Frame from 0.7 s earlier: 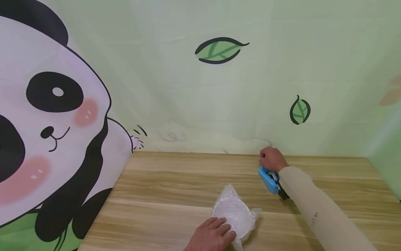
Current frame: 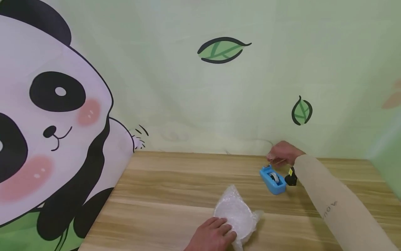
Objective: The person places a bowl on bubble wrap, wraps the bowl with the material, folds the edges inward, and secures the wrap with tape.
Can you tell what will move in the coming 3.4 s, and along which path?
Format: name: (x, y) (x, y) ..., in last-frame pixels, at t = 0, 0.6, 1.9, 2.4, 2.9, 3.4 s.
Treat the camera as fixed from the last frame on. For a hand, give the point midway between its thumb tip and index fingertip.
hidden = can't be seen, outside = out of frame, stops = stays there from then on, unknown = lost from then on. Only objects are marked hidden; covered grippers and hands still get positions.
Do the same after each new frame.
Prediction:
piece of clear tape: (264, 162) (264, 164) (241, 149) (232, 202) hidden hidden
left hand: (230, 235) (230, 235) (230, 234) (230, 235) (229, 229) (228, 227)

